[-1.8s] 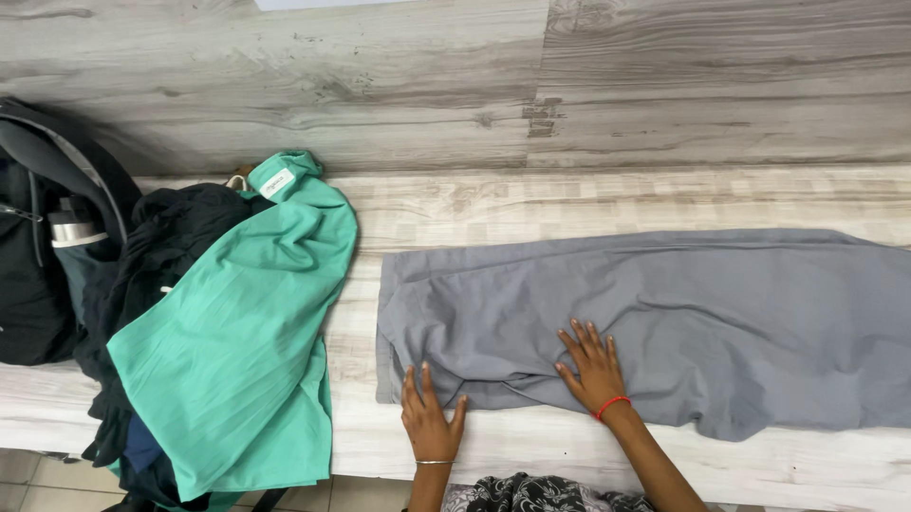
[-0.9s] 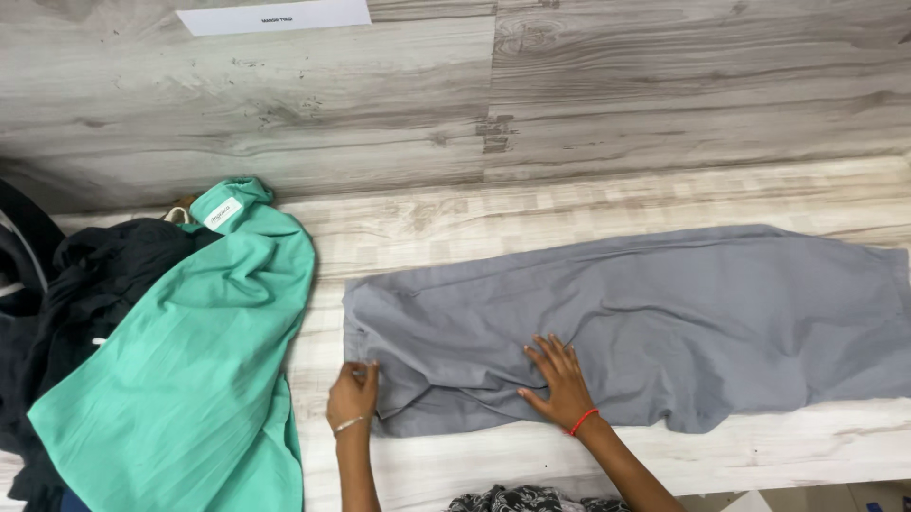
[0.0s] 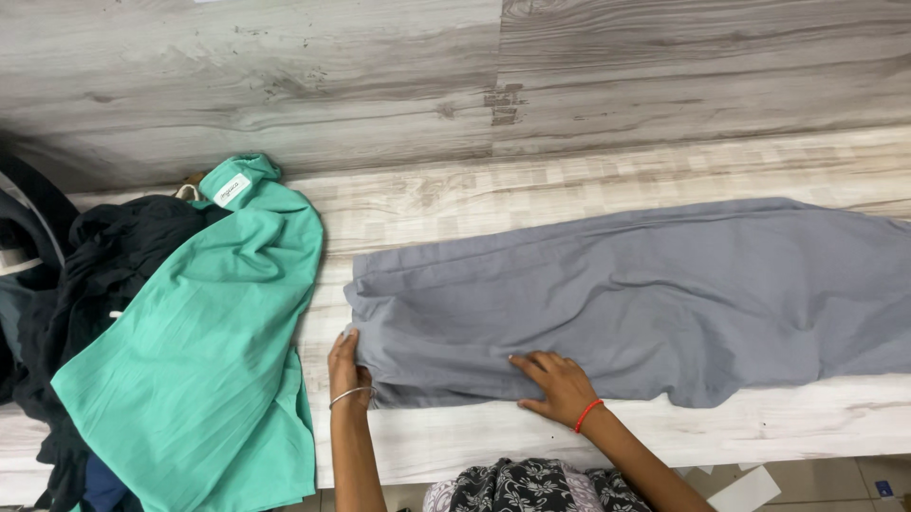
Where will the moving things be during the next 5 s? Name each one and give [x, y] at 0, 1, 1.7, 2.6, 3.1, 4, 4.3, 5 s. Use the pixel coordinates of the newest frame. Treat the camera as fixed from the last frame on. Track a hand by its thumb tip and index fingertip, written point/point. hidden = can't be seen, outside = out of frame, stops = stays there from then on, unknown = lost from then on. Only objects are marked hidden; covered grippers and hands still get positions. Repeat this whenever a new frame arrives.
gray drawstring pants: [669, 306] [658, 305] [624, 313] [642, 306] [654, 299] [655, 306] [662, 302] [657, 292]
left hand: [358, 333]/[366, 327] [351, 360]/[347, 362] [377, 376]/[346, 362] [560, 242]/[552, 235] [548, 232]/[541, 234] [647, 302]/[623, 271] [650, 303]/[628, 270] [648, 295]/[624, 258]
right hand: [520, 398]/[515, 358] [604, 378]/[580, 354] [552, 417]/[548, 390] [788, 234]/[779, 222] [791, 208]/[788, 208] [861, 263]/[878, 263] [899, 254]/outside [782, 257]/[791, 226]

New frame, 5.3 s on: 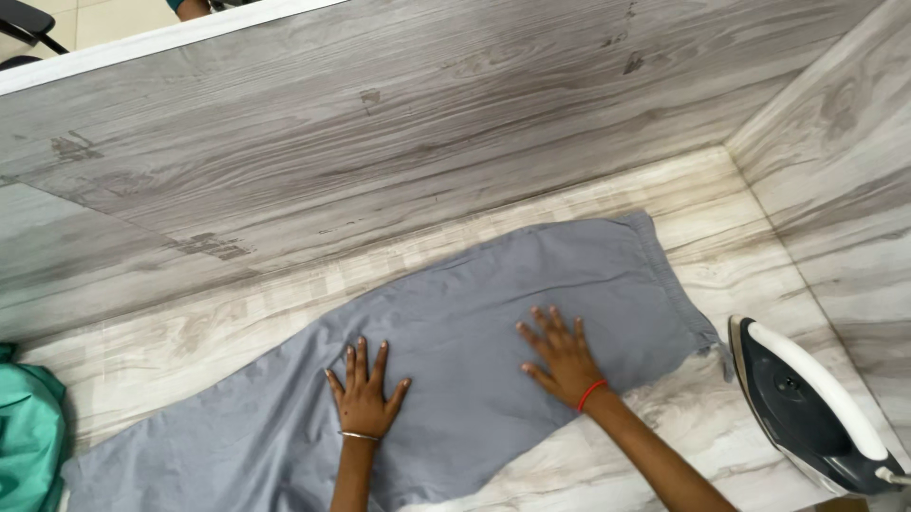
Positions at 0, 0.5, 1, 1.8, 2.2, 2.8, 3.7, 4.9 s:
gray drawstring pants: [413, 381] [392, 400] [381, 419] [385, 408] [404, 413] [403, 427] stops
black and white clothes iron: [809, 405] [780, 385] [715, 461] [722, 433] [641, 387] [558, 351] [640, 340] [543, 402]
left hand: [407, 378]/[382, 341] [503, 466]/[481, 412] [496, 478]/[475, 425] [640, 428]/[626, 366] [544, 403]/[518, 359] [496, 411]/[466, 374] [499, 410]/[469, 373] [507, 500]/[486, 440]
right hand: [524, 367]/[522, 324] [774, 371]/[822, 334] [715, 439]/[743, 408] [722, 434]/[742, 385] [631, 388]/[643, 339] [547, 340]/[548, 308] [643, 325]/[654, 292] [564, 386]/[548, 353]

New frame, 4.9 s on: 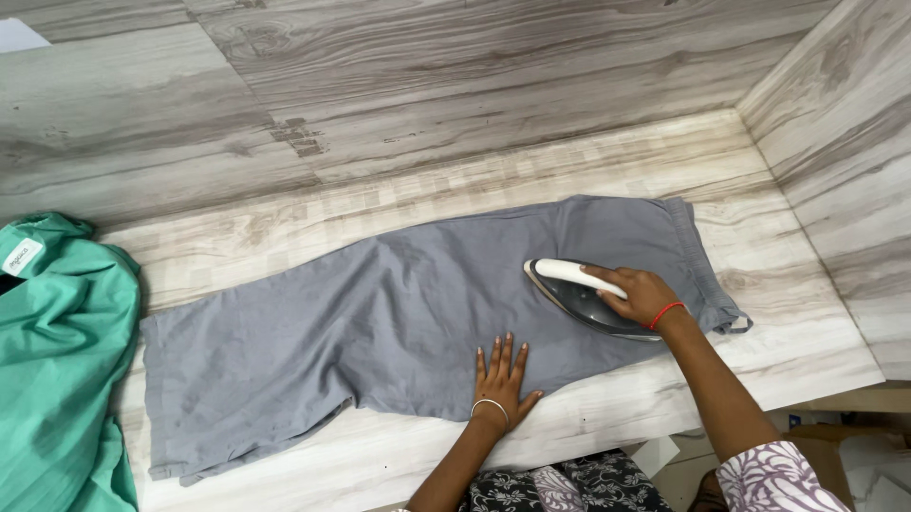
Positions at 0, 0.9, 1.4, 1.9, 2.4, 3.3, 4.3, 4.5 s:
black and white clothes iron: [587, 296] [584, 279] [658, 271] [579, 279] [511, 306] [497, 288] [493, 359] [493, 329]
left hand: [540, 394]/[523, 345] [559, 398]/[552, 348] [575, 383]/[558, 338] [526, 397]/[521, 357] [526, 404]/[530, 377] [520, 405]/[522, 373] [427, 358]/[418, 330] [457, 397]/[445, 355]
right hand: [601, 292]/[589, 264] [588, 260]/[597, 234] [657, 258]/[672, 240] [578, 270]/[584, 249] [517, 309]/[503, 282] [485, 276]/[500, 263] [492, 359]/[496, 335] [484, 308]/[504, 302]

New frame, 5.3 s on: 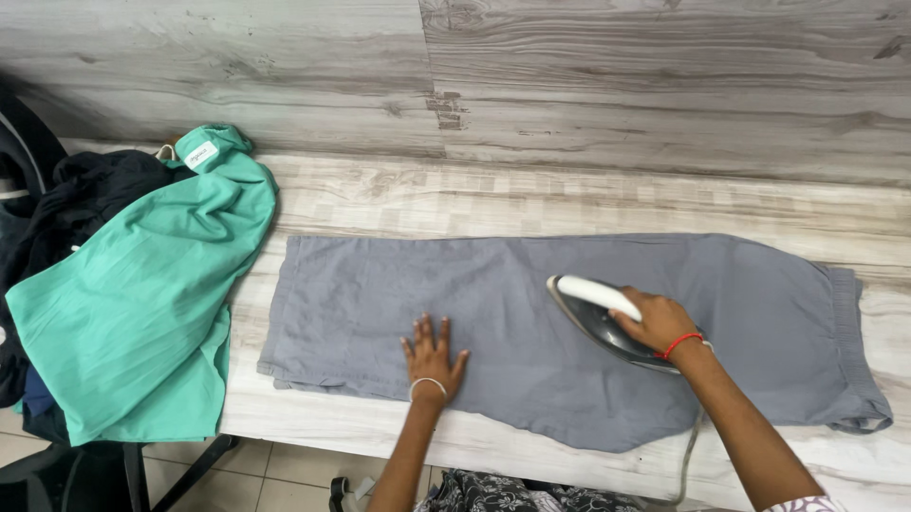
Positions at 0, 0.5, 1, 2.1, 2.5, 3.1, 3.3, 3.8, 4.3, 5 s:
black and white clothes iron: [612, 321] [561, 300] [525, 327] [452, 282] [421, 327] [358, 295] [344, 303] [311, 277] [318, 308] [369, 361]
left hand: [466, 352]/[443, 317] [433, 359]/[415, 325] [433, 357]/[408, 320] [337, 343]/[321, 315] [319, 358]/[310, 319] [321, 372]/[287, 321] [316, 364]/[280, 319] [294, 343]/[268, 310] [285, 329]/[267, 290] [342, 321]/[331, 289]
right hand: [612, 313]/[619, 296] [551, 287]/[566, 276] [526, 338]/[519, 316] [446, 262]/[469, 261] [426, 338]/[424, 316] [355, 298]/[370, 283] [343, 313]/[355, 294] [304, 278]/[322, 262] [305, 301]/[329, 290] [356, 361]/[377, 346]

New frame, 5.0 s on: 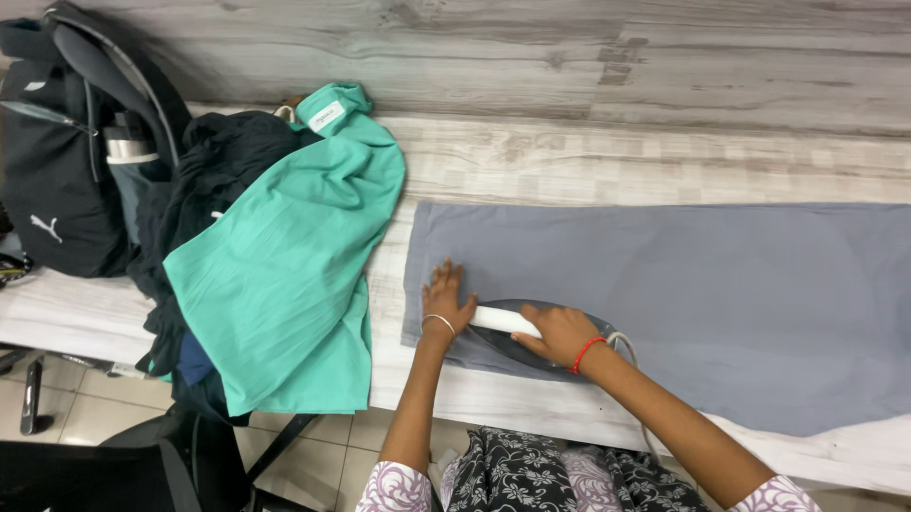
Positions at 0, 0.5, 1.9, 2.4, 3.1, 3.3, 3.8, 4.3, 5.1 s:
gray drawstring pants: [719, 306] [719, 306] [694, 275] [630, 259] [610, 276] [646, 292] [663, 392] [630, 260] [674, 274]
black and white clothes iron: [530, 337] [597, 355] outside outside outside stops
left hand: [475, 295]/[459, 262] [507, 312]/[470, 270] [753, 325]/[741, 286] [639, 318]/[629, 281] [527, 359]/[525, 332] [475, 318]/[472, 304] [431, 274]/[420, 258] [602, 271]/[590, 230] [698, 283]/[681, 271]
right hand: [514, 337]/[530, 322] [596, 363]/[613, 347] outside outside [763, 350]/[753, 337] [839, 362]/[826, 350] outside [857, 296]/[871, 273] [817, 256]/[840, 227]

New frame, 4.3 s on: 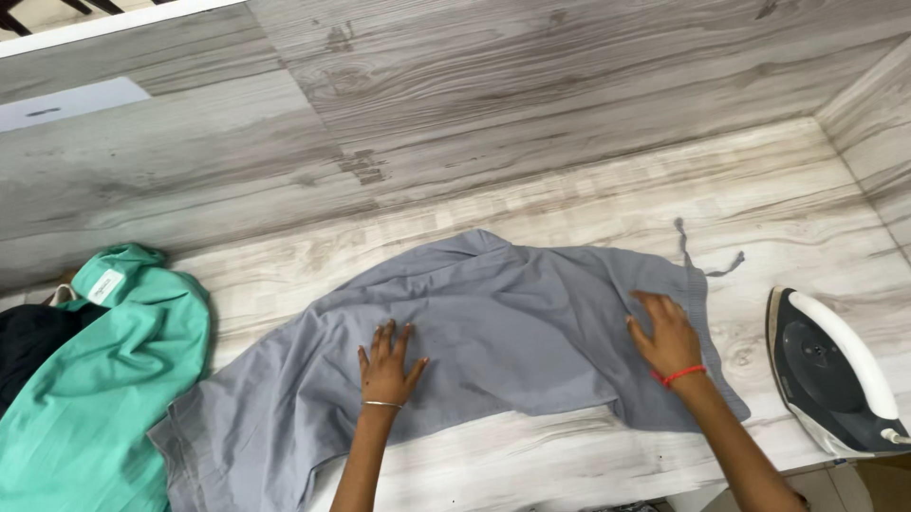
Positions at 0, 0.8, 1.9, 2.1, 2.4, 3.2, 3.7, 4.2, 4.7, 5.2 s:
gray drawstring pants: [455, 334] [508, 323] [514, 316] [517, 314] [518, 314] [541, 321] [525, 327] [518, 331] [521, 325] [519, 339]
left hand: [426, 359]/[404, 323] [508, 346]/[494, 337] [524, 208]/[505, 181] [508, 240]/[489, 212] [461, 389]/[422, 360] [268, 405]/[250, 405] [261, 361]/[252, 363] [252, 362]/[245, 360] [240, 398]/[235, 396] [233, 385]/[229, 381]
right hand: [630, 320]/[634, 295] [612, 275]/[621, 242] [629, 249]/[636, 218] [634, 233]/[645, 201] [573, 315]/[578, 278] [433, 332]/[429, 318] outside/[326, 501] outside outside [443, 284]/[431, 277]

